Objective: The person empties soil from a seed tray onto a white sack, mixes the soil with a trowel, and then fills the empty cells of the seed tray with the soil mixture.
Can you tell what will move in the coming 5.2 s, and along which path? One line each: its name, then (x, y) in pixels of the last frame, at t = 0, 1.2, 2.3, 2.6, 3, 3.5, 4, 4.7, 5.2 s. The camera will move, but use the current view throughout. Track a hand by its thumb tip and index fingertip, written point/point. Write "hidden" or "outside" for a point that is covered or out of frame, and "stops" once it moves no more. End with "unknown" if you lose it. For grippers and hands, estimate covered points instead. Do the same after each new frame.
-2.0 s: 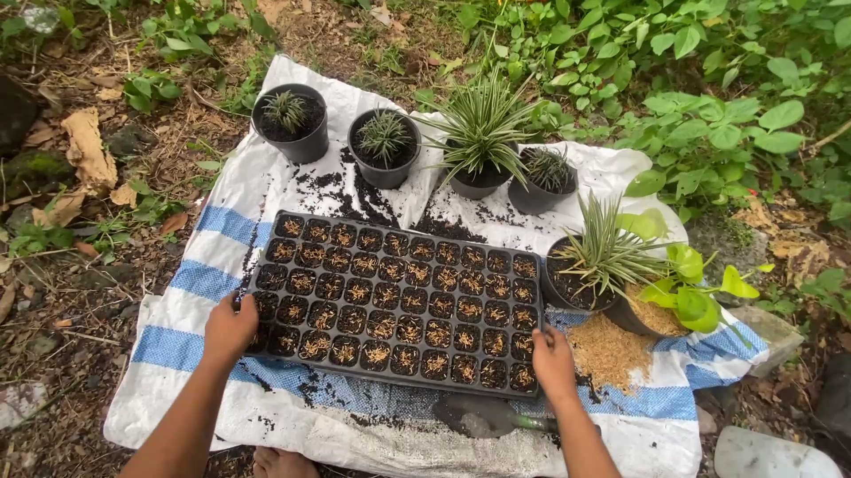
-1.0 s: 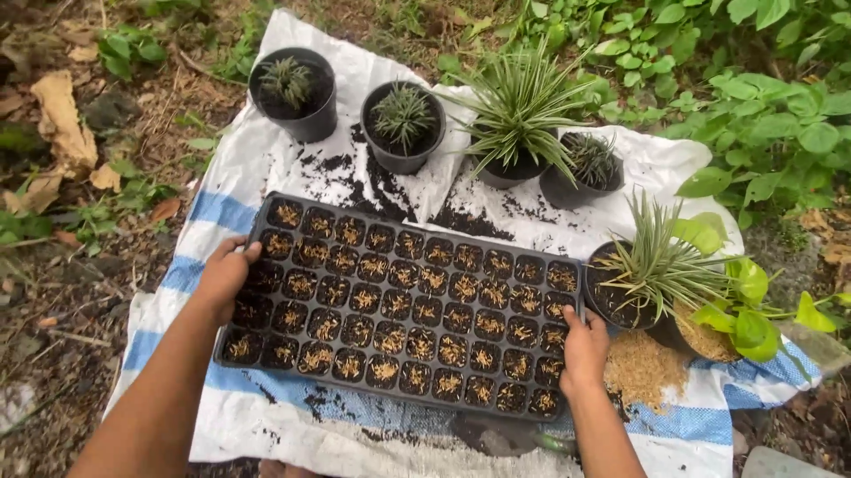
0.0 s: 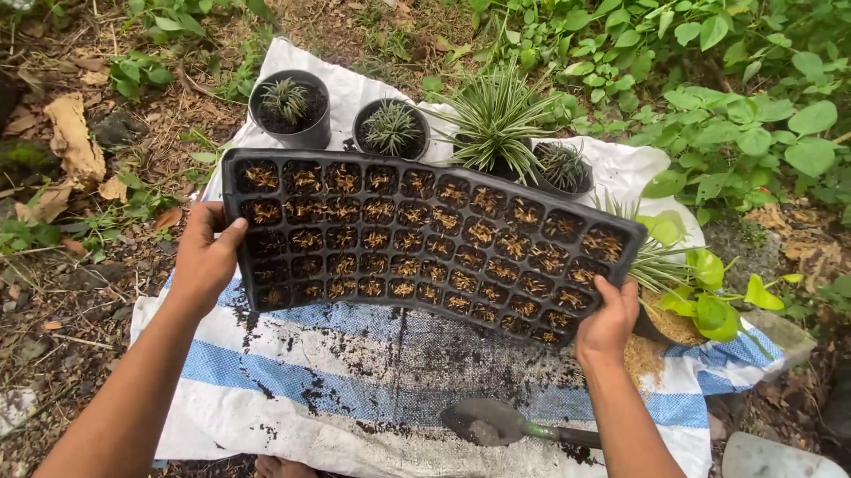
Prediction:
black plastic seed tray: (423, 242) (426, 330) (425, 336) (423, 349) (422, 341) (423, 344) (422, 339) (434, 304) (437, 318)
left hand: (244, 220)/(241, 216) (233, 327)/(215, 325) (211, 324)/(220, 309) (219, 347)/(232, 322) (219, 343)/(229, 312) (202, 357)/(214, 310) (188, 337)/(193, 303) (209, 295)/(210, 288) (192, 286)/(191, 254)
right hand: (596, 271)/(602, 272) (622, 397)/(616, 388) (636, 384)/(627, 350) (626, 404)/(611, 369) (622, 396)/(615, 364) (636, 402)/(629, 375) (644, 407)/(636, 369) (635, 376)/(634, 349) (662, 350)/(664, 338)

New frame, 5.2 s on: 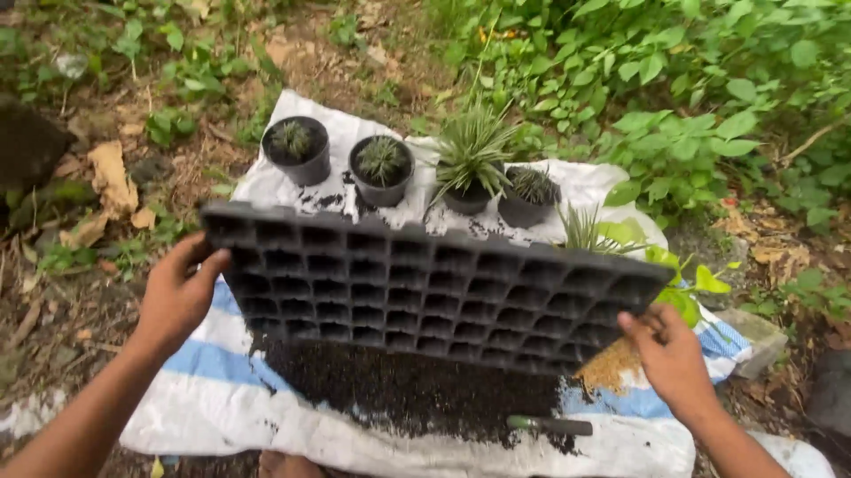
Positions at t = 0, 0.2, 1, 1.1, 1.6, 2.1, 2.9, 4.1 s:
black plastic seed tray: (425, 292) (424, 302) (410, 261) (410, 250) (372, 201) (378, 188) (365, 195) (371, 230)
left hand: (220, 261)/(220, 237) (225, 245)/(231, 226) (192, 230)/(182, 210) (183, 227)/(174, 206) (187, 181)/(181, 179) (233, 170)/(220, 150) (235, 175)/(210, 148) (235, 227)/(225, 219)
right hand: (626, 322)/(630, 315) (635, 313)/(628, 304) (642, 318)/(654, 300) (636, 300)/(648, 280) (557, 250)/(560, 235) (528, 218)/(532, 216) (509, 219)/(510, 217) (508, 237)/(506, 240)

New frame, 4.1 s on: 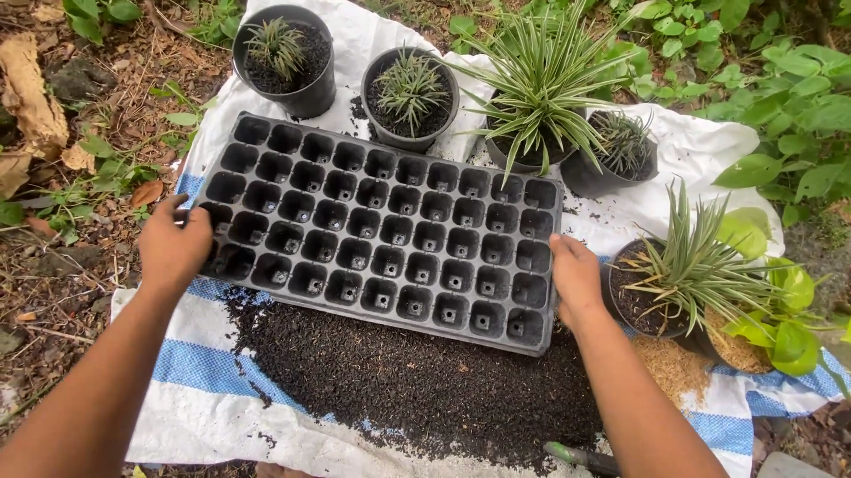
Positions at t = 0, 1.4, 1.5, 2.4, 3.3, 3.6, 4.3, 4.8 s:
black plastic seed tray: (379, 232) (109, 330) (98, 331) (143, 276) (97, 355) stops
left hand: (197, 216)/(185, 200) (290, 467)/(276, 463) (286, 470)/(273, 467) (266, 398)/(276, 360) (357, 356)/(359, 319) (426, 385)/(427, 361) (301, 394)/(310, 367) (288, 390)/(290, 368)
right hand: (558, 242)/(552, 238) (533, 379)/(526, 355) (589, 415)/(585, 392) (632, 375)/(638, 340) (707, 385)/(688, 362) (537, 423)/(513, 398) (564, 438)/(542, 409) (486, 435)/(467, 409)

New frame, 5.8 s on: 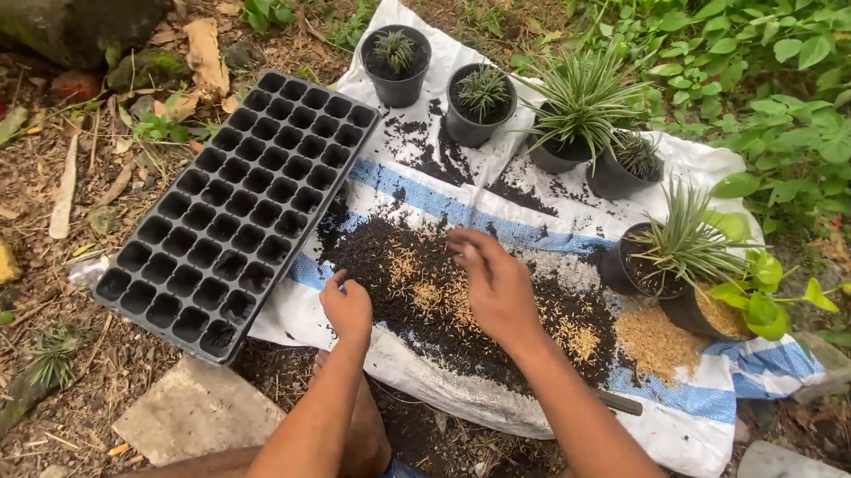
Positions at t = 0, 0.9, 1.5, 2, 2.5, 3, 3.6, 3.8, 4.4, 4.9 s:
garden trowel with green and black handle: (601, 397) (530, 401) (594, 343) (603, 384) (605, 376) (516, 377) (506, 377) (529, 371) (528, 325) (576, 267)
left hand: (347, 286)/(345, 274) (373, 272)/(349, 252) (374, 270)/(353, 249) (399, 274)/(380, 251) (424, 292)/(409, 265) (453, 305)/(442, 274) (459, 333)/(428, 310) (454, 327)/(430, 302) (419, 252)/(418, 238) (421, 233)/(422, 221)
right hand: (464, 258)/(445, 237) (545, 420)/(564, 433) (623, 399)/(640, 383) (582, 423)/(584, 427) (587, 426)/(597, 426) (508, 408)/(512, 408) (500, 402)/(496, 406) (521, 410)/(531, 404) (525, 356)/(526, 349) (570, 315)/(575, 308)

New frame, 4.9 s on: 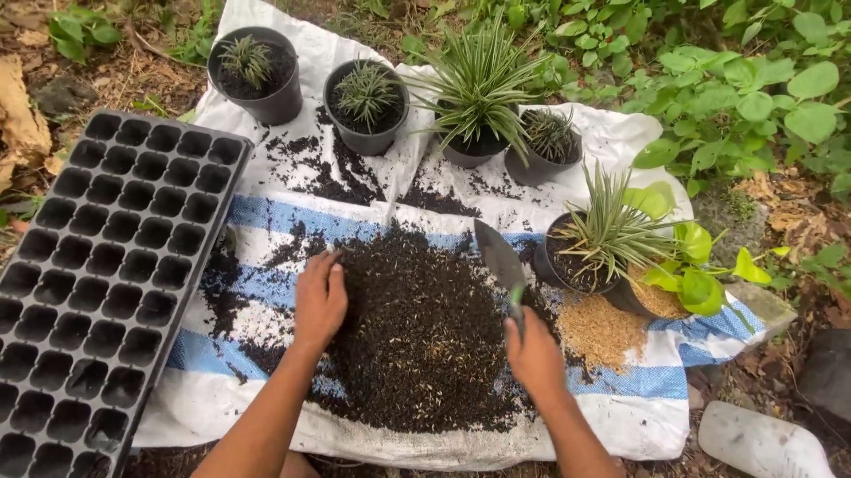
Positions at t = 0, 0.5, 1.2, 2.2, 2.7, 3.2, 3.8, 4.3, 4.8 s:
garden trowel with green and black handle: (509, 276) (484, 256) (457, 380) (560, 379) (533, 384) (471, 385) (578, 408) (575, 387) (463, 348)
left hand: (338, 270)/(339, 254) (408, 255)/(417, 254) (383, 330)/(371, 304) (400, 376)/(373, 340) (408, 367)/(383, 308) (390, 369)/(367, 319) (368, 342)/(357, 319) (372, 327)/(367, 341) (376, 332)/(371, 300)
right hand: (512, 325)/(518, 314) (501, 309)/(508, 289) (459, 409)/(460, 400) (543, 436)/(561, 421) (524, 446)/(535, 426) (465, 424)/(467, 415) (563, 434)/(574, 444) (564, 426)/(564, 419) (473, 415)/(473, 393)

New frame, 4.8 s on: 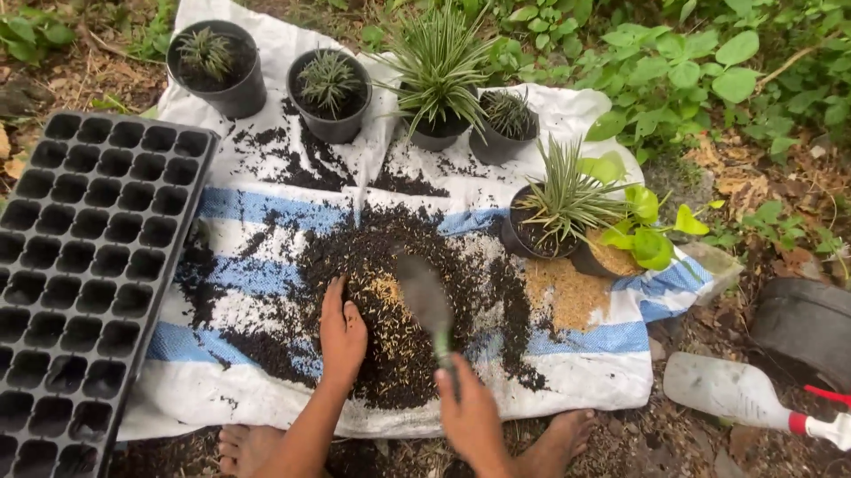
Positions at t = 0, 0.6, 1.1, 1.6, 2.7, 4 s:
garden trowel with green and black handle: (433, 316) (448, 340) (458, 342) (487, 342) (453, 300) (524, 330)
left hand: (348, 309)/(342, 279) (362, 307)/(351, 282) (345, 305)/(343, 281) (336, 300)/(341, 281) (352, 246)/(351, 227) (336, 311)/(331, 293)
right hand: (446, 376)/(447, 358) (444, 390)/(451, 374) (456, 385)/(458, 373) (477, 395)/(484, 378) (465, 322)/(465, 311) (514, 379)/(532, 353)

